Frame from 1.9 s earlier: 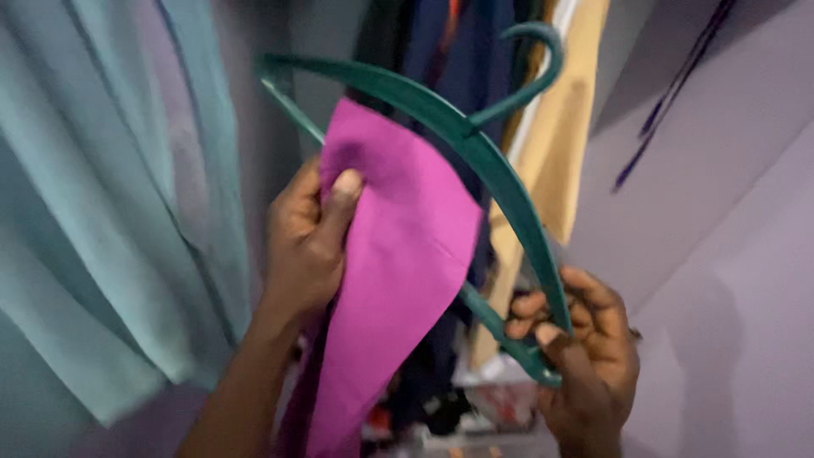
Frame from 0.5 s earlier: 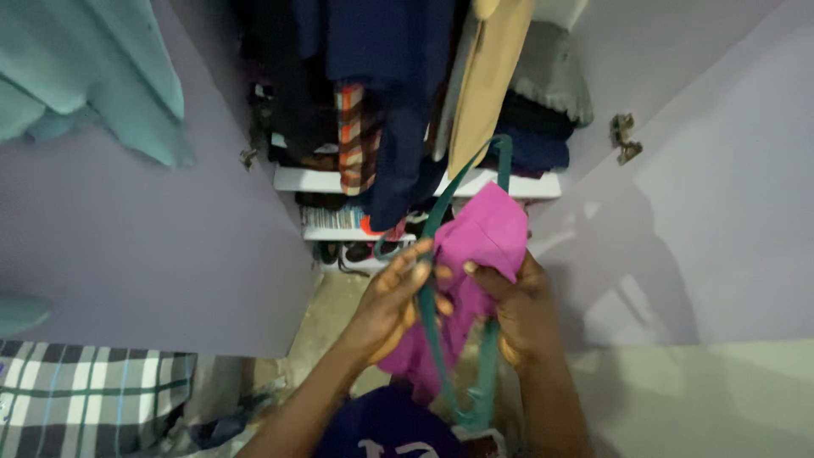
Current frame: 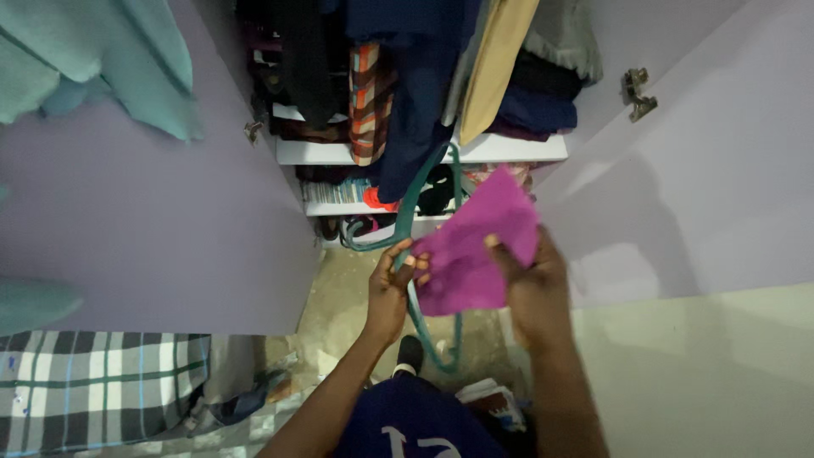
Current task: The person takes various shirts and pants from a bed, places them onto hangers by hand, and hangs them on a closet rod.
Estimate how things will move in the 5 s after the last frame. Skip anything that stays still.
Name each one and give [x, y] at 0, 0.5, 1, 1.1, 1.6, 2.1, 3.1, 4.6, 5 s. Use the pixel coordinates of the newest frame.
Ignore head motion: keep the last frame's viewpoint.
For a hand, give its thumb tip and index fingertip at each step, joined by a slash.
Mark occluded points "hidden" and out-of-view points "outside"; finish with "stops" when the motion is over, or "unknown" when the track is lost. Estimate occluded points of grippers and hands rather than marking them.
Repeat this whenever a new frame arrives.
green plastic hanger: [404, 235] [377, 238] [400, 221] [405, 224] [300, 232] [172, 237] [183, 285] outside outside
magenta pants: [477, 248] [584, 268] [461, 303] [441, 309] [316, 327] [239, 353] [287, 361] outside outside
left hand: [412, 260]/[412, 243] [381, 254]/[383, 240] [400, 252]/[405, 211] [401, 258]/[411, 219] [286, 266]/[284, 233] [142, 284]/[169, 249] [179, 338]/[185, 298] outside outside
right hand: [493, 240]/[497, 222] [808, 294]/[776, 276] [546, 343]/[564, 341] [492, 317]/[505, 298] [355, 284]/[365, 252] [300, 284]/[308, 269] [306, 256]/[307, 255] outside outside

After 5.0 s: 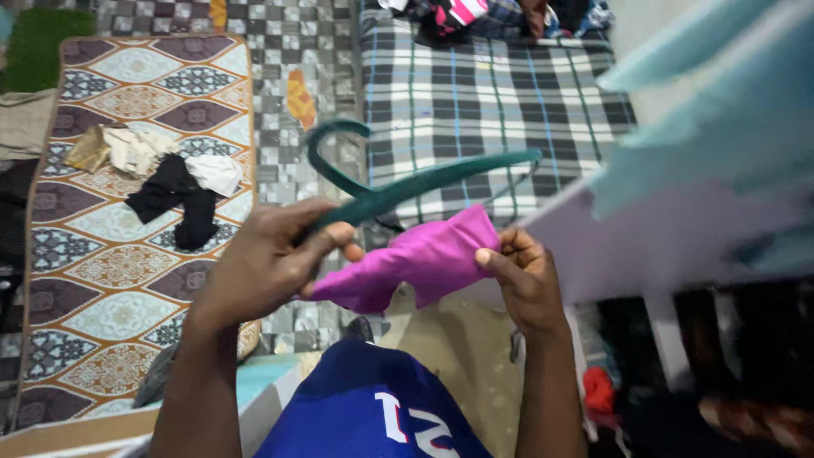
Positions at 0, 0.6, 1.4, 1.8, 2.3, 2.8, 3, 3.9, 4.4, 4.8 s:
green plastic hanger: [375, 204] outside outside outside outside outside outside outside hidden hidden
magenta pants: [420, 261] [367, 75] outside outside outside outside outside [471, 304] outside outside
left hand: [347, 232]/[354, 246] [266, 6]/[274, 20] outside outside outside outside outside [566, 223]/[549, 212] outside unknown
right hand: [486, 255]/[492, 251] [454, 124]/[460, 118] outside outside outside outside outside outside outside unknown

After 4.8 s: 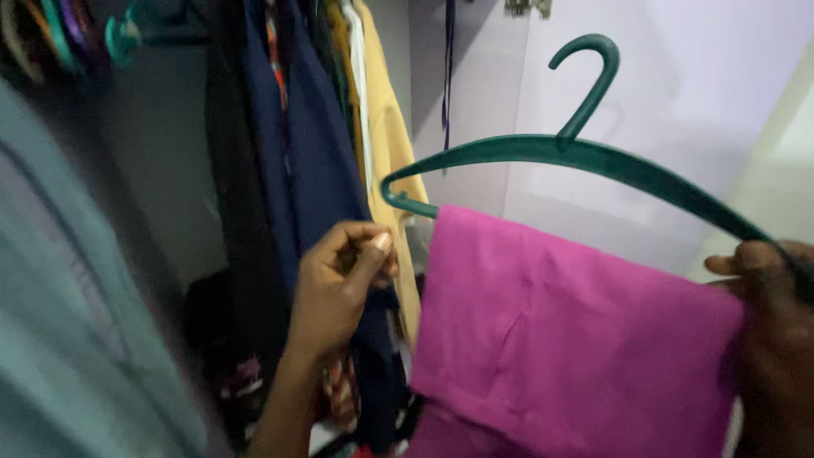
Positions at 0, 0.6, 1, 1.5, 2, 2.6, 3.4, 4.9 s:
green plastic hanger: [562, 151] [472, 1] outside outside outside hidden hidden hidden
magenta pants: [566, 350] [512, 122] [440, 72] [427, 87] [392, 65] hidden hidden hidden
left hand: [383, 237]/[390, 235] [401, 6]/outside [383, 5]/outside [402, 7]/outside [388, 128]/[389, 104] outside unknown
right hand: [758, 254]/[740, 266] [552, 17]/[557, 25] outside outside [458, 133]/[456, 121] outside unknown

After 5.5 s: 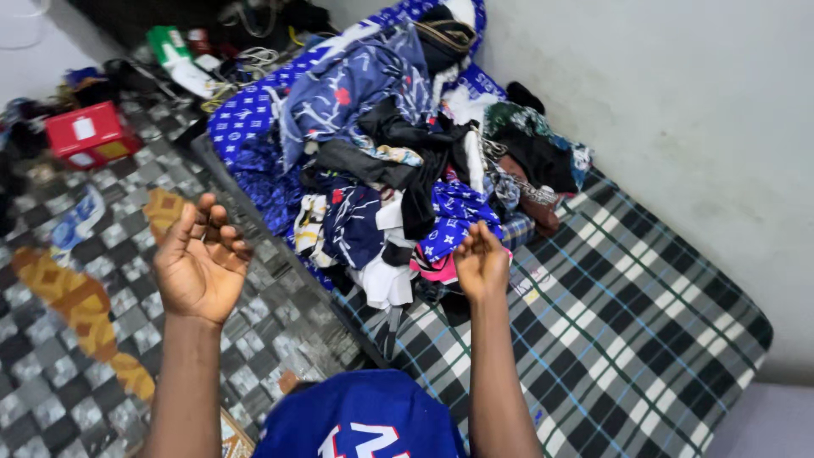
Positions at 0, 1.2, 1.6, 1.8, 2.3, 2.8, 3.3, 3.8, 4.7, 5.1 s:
white t-shirt: [474, 159] [474, 159] [474, 159] [465, 153] [429, 139] [376, 178] [373, 350] [359, 383] outside outside
left hand: [186, 214]/[207, 205] [402, 153]/[420, 130] [379, 187]/[401, 170] [377, 187]/[398, 171] [386, 190]/[402, 173] [356, 141]/[384, 156] [376, 254]/[399, 259] [392, 274]/[413, 276] [410, 434]/[481, 422] outside
right hand: [486, 227]/[481, 226] [416, 207]/[422, 205] [461, 188]/[464, 192] [464, 178]/[463, 185] [420, 185]/[414, 193] [463, 177]/[457, 167] [462, 384]/[523, 386] outside outside outside

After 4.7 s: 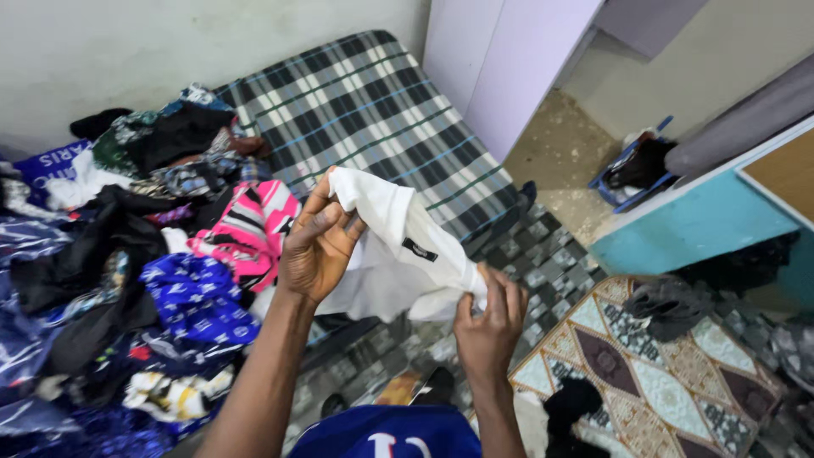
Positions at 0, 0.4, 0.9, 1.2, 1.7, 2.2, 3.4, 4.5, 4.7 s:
white t-shirt: [388, 254] [579, 240] [706, 206] [681, 141] [695, 8] outside outside outside outside
left hand: [329, 212]/[340, 169] [498, 176]/[492, 142] [605, 166]/[616, 192] [644, 123]/[654, 127] outside/[673, 0] outside outside outside outside
right hand: [471, 297]/[481, 269] [624, 241]/[616, 243] [686, 179]/[668, 176] [687, 137]/[687, 121] [658, 63]/[658, 66] outside outside outside outside

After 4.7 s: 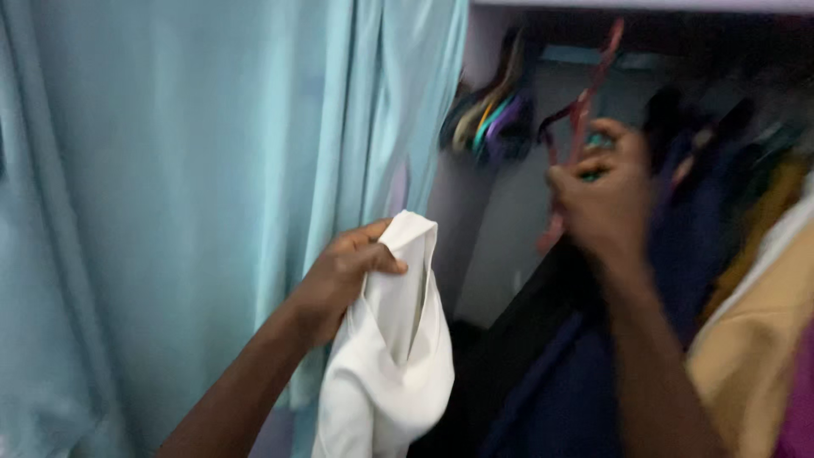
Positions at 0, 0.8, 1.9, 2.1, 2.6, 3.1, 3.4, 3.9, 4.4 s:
white t-shirt: [385, 350] outside outside outside outside outside outside outside outside
red plastic hanger: [579, 134] outside outside outside outside outside outside outside outside
left hand: [401, 267]/[425, 238] [392, 413]/[403, 422] outside outside outside outside outside outside outside
right hand: [553, 172]/[596, 123] outside outside outside outside outside outside outside outside

